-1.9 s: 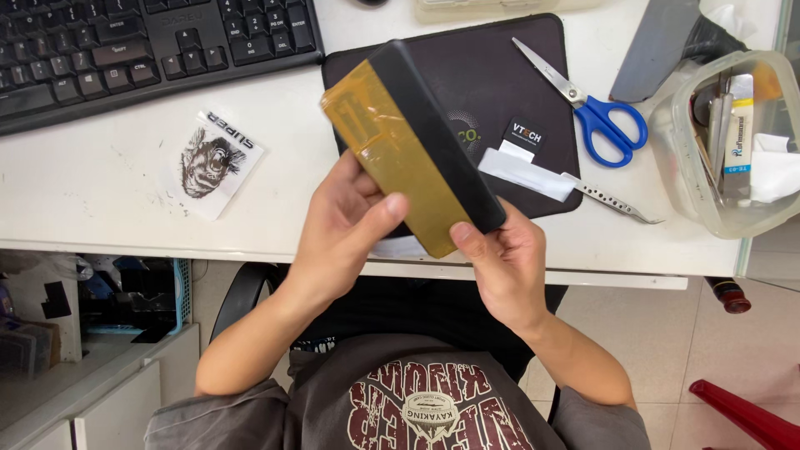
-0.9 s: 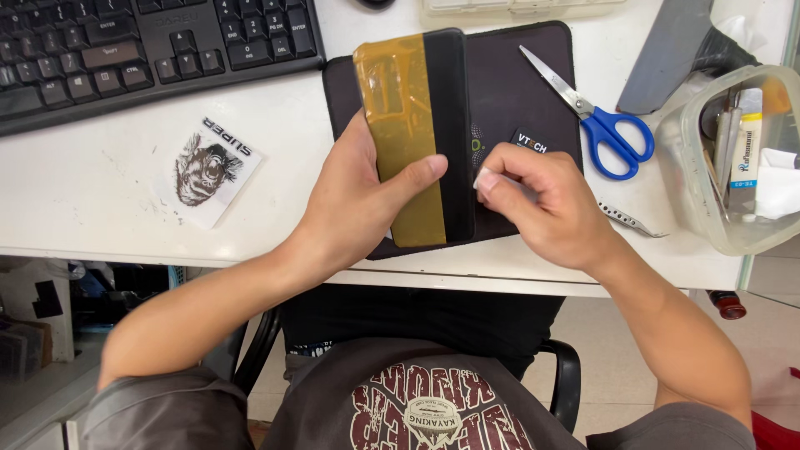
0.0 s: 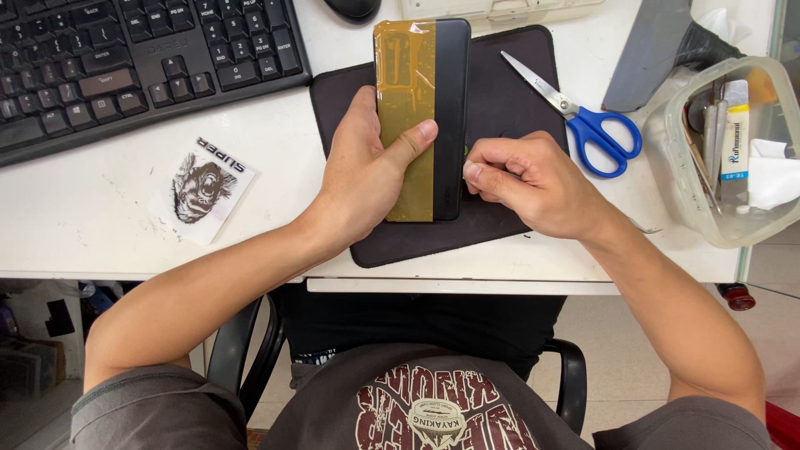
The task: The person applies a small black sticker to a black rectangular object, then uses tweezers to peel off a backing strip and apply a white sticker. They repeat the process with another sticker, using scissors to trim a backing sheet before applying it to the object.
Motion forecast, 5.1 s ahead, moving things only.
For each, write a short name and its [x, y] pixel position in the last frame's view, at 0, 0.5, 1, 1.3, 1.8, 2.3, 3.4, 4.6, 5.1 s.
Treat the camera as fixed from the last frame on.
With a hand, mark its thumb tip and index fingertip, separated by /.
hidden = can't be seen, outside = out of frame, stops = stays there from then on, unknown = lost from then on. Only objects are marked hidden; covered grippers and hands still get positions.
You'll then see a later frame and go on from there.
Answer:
white card strip with small print: [471, 170] [467, 173] [468, 165] [465, 175] [463, 181] [459, 183] [493, 195] [483, 204] [494, 200]
left hand: [432, 122]/[414, 111] [428, 118]/[411, 106] [432, 115]/[403, 109] [428, 115]/[406, 111] [428, 114]/[409, 105] [424, 105]/[407, 97] [432, 113]/[417, 108] [428, 107]/[417, 104] [436, 118]/[415, 120]
right hand: [468, 170]/[478, 191] [464, 173]/[479, 197] [465, 170]/[472, 191] [464, 174]/[476, 201] [464, 183]/[476, 207] [458, 186]/[470, 207] [467, 200]/[464, 206] [461, 203]/[462, 209] [468, 204]/[465, 202]

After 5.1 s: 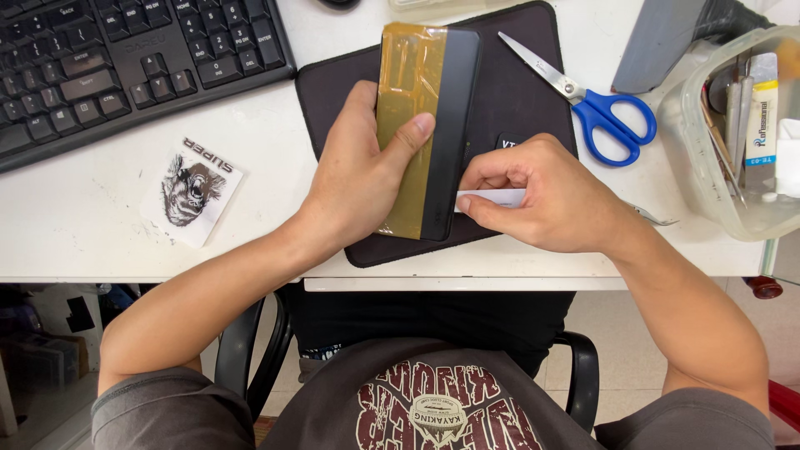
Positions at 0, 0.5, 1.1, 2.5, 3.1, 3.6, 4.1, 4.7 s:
black phone with yellow tape: [425, 131] [420, 127] [423, 140] [418, 141] [409, 105] [401, 160] [386, 179] [394, 178]
white card strip with small print: [495, 199] [498, 193] [512, 198] [517, 192] [537, 118] [493, 140] [470, 148] [476, 156]
left hand: [427, 116]/[407, 118] [438, 135]/[407, 107] [439, 153]/[401, 137] [432, 148]/[409, 126] [393, 113]/[395, 78] [330, 212]/[310, 148] [235, 211]/[164, 167] [229, 264]/[171, 217]
right hand: [465, 206]/[463, 203] [471, 195]/[473, 213] [473, 197]/[472, 216] [479, 189]/[475, 208] [497, 198]/[533, 102] [492, 191]/[473, 166] [476, 208]/[478, 161] [604, 134]/[610, 113]

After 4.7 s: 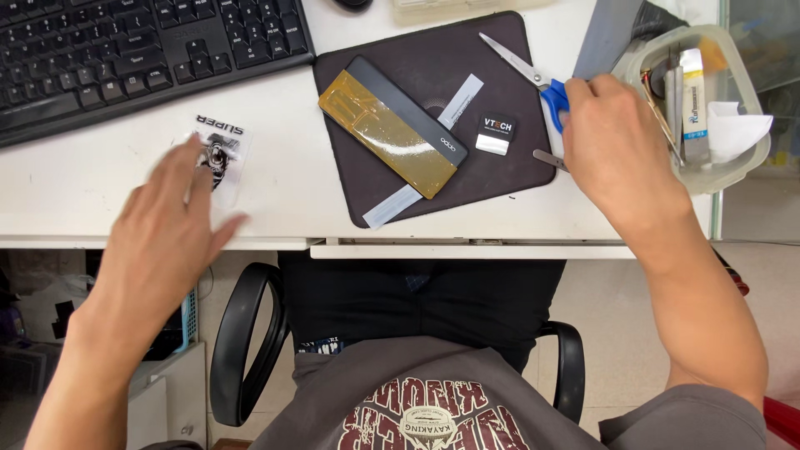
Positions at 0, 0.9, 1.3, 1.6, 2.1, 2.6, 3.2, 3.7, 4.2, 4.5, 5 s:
sticker sheet with ape face: [210, 160] [197, 236] [390, 196] [402, 190] [416, 208] [410, 208] [413, 207] [410, 203] [178, 143] [177, 147] [174, 153]
blue-handled scissors: [545, 85] [563, 141] [505, 263] [482, 254] [461, 271] [451, 265] [449, 263] [450, 246] [559, 177] [579, 135] [581, 125]
SUPER lettering sticker strip: hidden hidden hidden hidden hidden hidden hidden hidden [389, 134] [389, 134] [399, 149]
left hand: [242, 218]/[197, 167] [191, 247]/[154, 218] [385, 191]/[373, 175] [401, 190]/[380, 168] [424, 209]/[398, 195] [415, 212]/[387, 199] [423, 210]/[397, 198] [425, 202]/[402, 193] [193, 128]/[154, 115] [250, 145]/[235, 98] [354, 145]/[368, 132]
right hand: [574, 118]/[578, 100] [558, 191]/[564, 120] [505, 323]/[487, 250] [482, 312]/[470, 244] [458, 324]/[446, 254] [447, 313]/[439, 254] [432, 306]/[437, 263] [430, 270]/[428, 248] [530, 209]/[543, 183] [577, 168]/[595, 128] [537, 162]/[542, 135]

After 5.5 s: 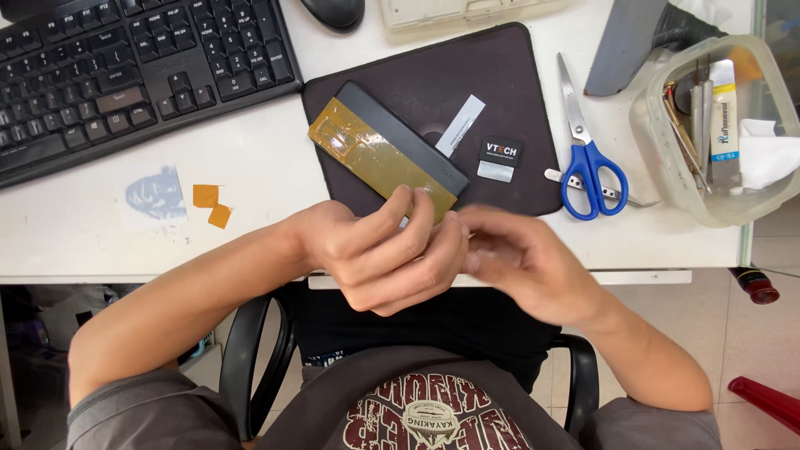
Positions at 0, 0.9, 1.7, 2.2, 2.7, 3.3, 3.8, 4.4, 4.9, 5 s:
black phone with yellow tape: [389, 150] [407, 175] [402, 184] [398, 180] [401, 189] [376, 166] [400, 174] [413, 186] [384, 190] [382, 190]
white card strip with small print: [460, 125] [482, 126] [422, 120] [409, 122] [418, 133] [373, 79] [408, 109] [431, 150] [438, 169] [440, 170]
SUPER lettering sticker strip: [449, 173] [540, 152] stops
small black VTECH pry tool: [498, 160] [498, 160] [498, 160] [504, 157] [523, 163] [538, 212] [482, 237] [516, 205] [474, 208] [474, 212]
left hand: [441, 245]/[445, 213] [377, 209]/[423, 131] [433, 191]/[393, 166] [428, 187]/[380, 171] [432, 197]/[381, 187] [412, 162]/[369, 143] [431, 184]/[385, 162] [437, 202]/[387, 196] [433, 196]/[391, 185] [434, 194]/[394, 178]
right hand: [467, 252]/[446, 223] [460, 221]/[467, 188] [515, 171]/[515, 143] [503, 177]/[509, 135] [504, 172]/[522, 146] [512, 203]/[528, 191] [473, 240]/[484, 227] [519, 192]/[510, 175] [469, 201]/[472, 182] [473, 209]/[475, 190]

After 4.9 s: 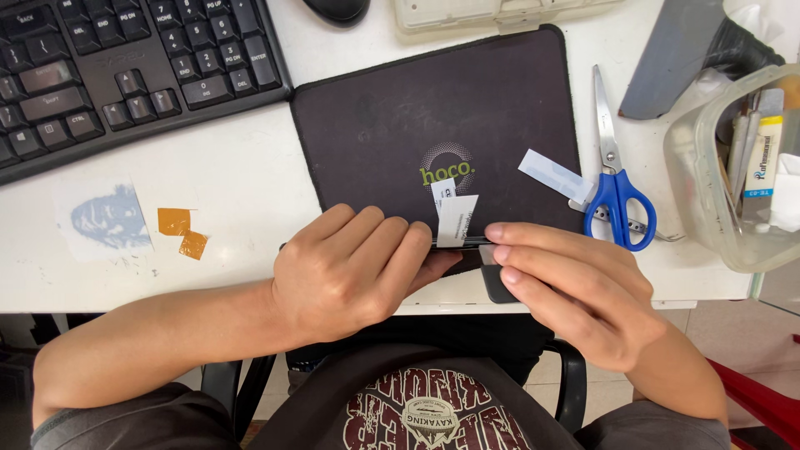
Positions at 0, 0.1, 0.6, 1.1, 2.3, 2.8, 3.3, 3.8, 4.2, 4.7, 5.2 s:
white card strip with small print: [455, 220] [457, 221] [458, 228] [460, 244] [462, 253] [460, 256] [457, 259] [461, 245] [462, 249] [461, 253] [463, 240]
small black VTECH pry tool: [499, 275] [497, 278] [488, 279] [488, 267] [482, 293] [486, 292] [485, 291] [478, 288] [476, 289] [483, 281] [501, 292]
right hand: [496, 272]/[505, 260] [499, 281]/[508, 270] [489, 275]/[496, 270] [507, 262]/[501, 240] [488, 280]/[495, 285] [500, 284]/[505, 279] [501, 293]/[503, 275] [497, 289]/[497, 275] [496, 291]/[498, 273] [502, 277]/[497, 263] [524, 281]/[509, 272]

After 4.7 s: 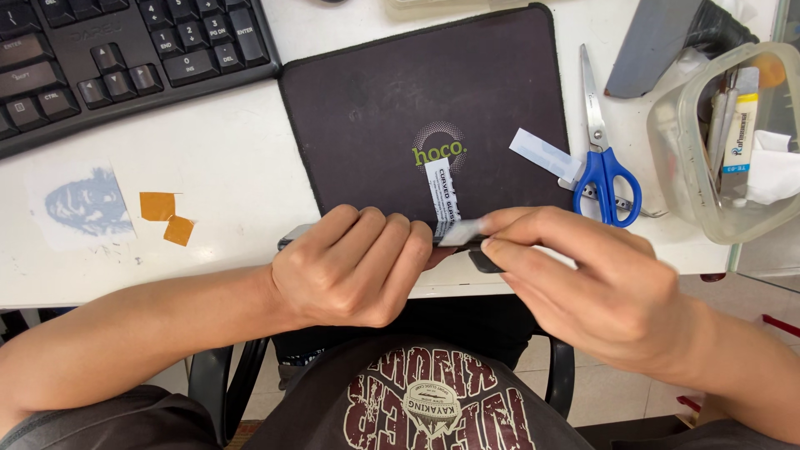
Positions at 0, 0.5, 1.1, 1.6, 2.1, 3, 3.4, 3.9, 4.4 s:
white card strip with small print: [460, 233] [461, 219] [459, 215] [464, 231] [462, 232] [461, 233] [461, 227] stops
small black VTECH pry tool: [485, 259] [502, 270] [489, 264] [488, 271] [482, 271] [495, 264] [485, 269] [478, 272] [485, 262]
right hand: [503, 255]/[499, 240] [524, 259]/[509, 250] [514, 253]/[504, 254] [498, 247]/[501, 258] [488, 252]/[496, 257] [500, 257]/[504, 242] [497, 266]/[494, 243] [491, 252]/[492, 245] [499, 270]/[490, 245]

